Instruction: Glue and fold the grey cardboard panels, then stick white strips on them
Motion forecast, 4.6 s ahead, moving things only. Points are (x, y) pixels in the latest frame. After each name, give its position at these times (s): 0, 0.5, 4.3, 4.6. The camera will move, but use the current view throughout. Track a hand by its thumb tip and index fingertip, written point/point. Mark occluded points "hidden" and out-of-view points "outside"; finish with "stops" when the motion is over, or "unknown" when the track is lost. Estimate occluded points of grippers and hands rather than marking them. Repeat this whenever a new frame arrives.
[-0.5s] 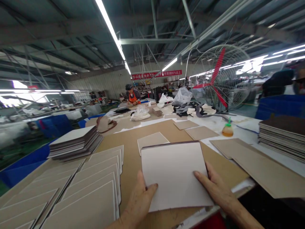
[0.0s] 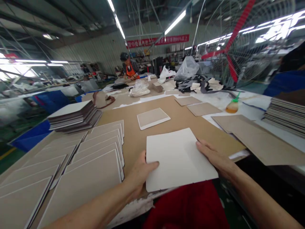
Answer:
stack of white panels: (177, 159) (176, 165) hidden (166, 142)
grey cardboard panel: hidden hidden (173, 157) (175, 177)
left hand: (159, 163)/(155, 153) (156, 168)/(154, 159) unknown
right hand: (196, 142)/(192, 140) (191, 149)/(188, 142) (237, 162)/(221, 147) (210, 162)/(204, 151)

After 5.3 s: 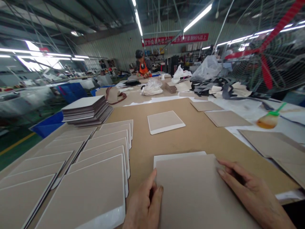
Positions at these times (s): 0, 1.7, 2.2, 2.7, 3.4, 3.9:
grey cardboard panel: (195, 194) (187, 177) (187, 174) (188, 177) (189, 183) (192, 184)
left hand: (159, 184)/(157, 170) (157, 175)/(157, 164) (157, 176)/(157, 165) (157, 176)/(157, 164) (177, 193)/(169, 172) (179, 213)/(166, 175)
right hand: (221, 172)/(217, 164) (208, 166)/(207, 161) unknown

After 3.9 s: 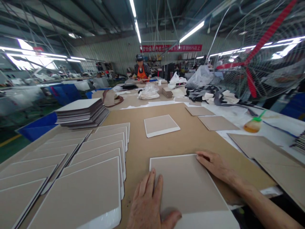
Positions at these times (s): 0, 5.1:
grey cardboard panel: (186, 184) (163, 129)
left hand: (173, 213)/(161, 176) (150, 190)/(149, 200)
right hand: (198, 156)/(195, 154) (259, 195)/(244, 172)

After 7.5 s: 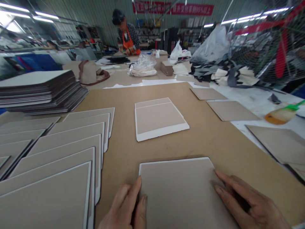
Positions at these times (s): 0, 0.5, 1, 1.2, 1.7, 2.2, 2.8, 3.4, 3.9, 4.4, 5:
grey cardboard panel: (160, 119) (160, 119) (160, 119) (160, 119) (160, 118) (158, 119) (155, 111) (157, 114) stops
grey cardboard panel: (183, 196) (181, 193) (182, 198) (179, 197) (181, 184) (181, 184) (181, 184) (187, 209) (183, 203) (184, 204) (188, 213)
right hand: (219, 186)/(213, 174) (219, 188)/(213, 174) (215, 194)/(197, 176) (208, 201)/(182, 187) (185, 134)/(180, 123) (176, 134)/(176, 119) (168, 127)/(170, 115) outside/(242, 221) outside/(232, 220) unknown

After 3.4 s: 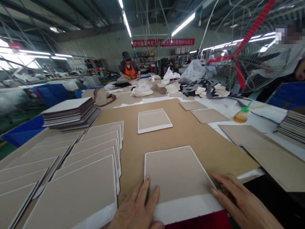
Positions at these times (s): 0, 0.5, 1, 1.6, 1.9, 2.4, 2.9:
left hand: (154, 225)/(158, 190) (153, 219)/(156, 189) (157, 223)/(156, 190) (160, 225)/(157, 190) outside/(157, 189) (155, 219)/(160, 195) (157, 225)/(157, 192)
right hand: (215, 191)/(209, 179) (213, 196)/(206, 183) unknown

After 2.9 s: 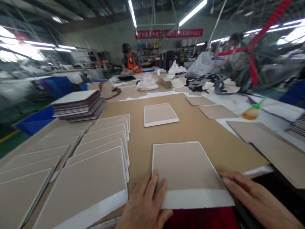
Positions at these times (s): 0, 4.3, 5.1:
grey cardboard panel: (185, 170) (162, 118) (162, 118)
grey cardboard panel: (272, 151) (209, 169) (193, 179)
left hand: (166, 211)/(166, 182) (160, 164)/(161, 173) (159, 176)/(157, 167)
right hand: (228, 182)/(221, 179) (246, 181)/(245, 166) (219, 175)/(219, 161)

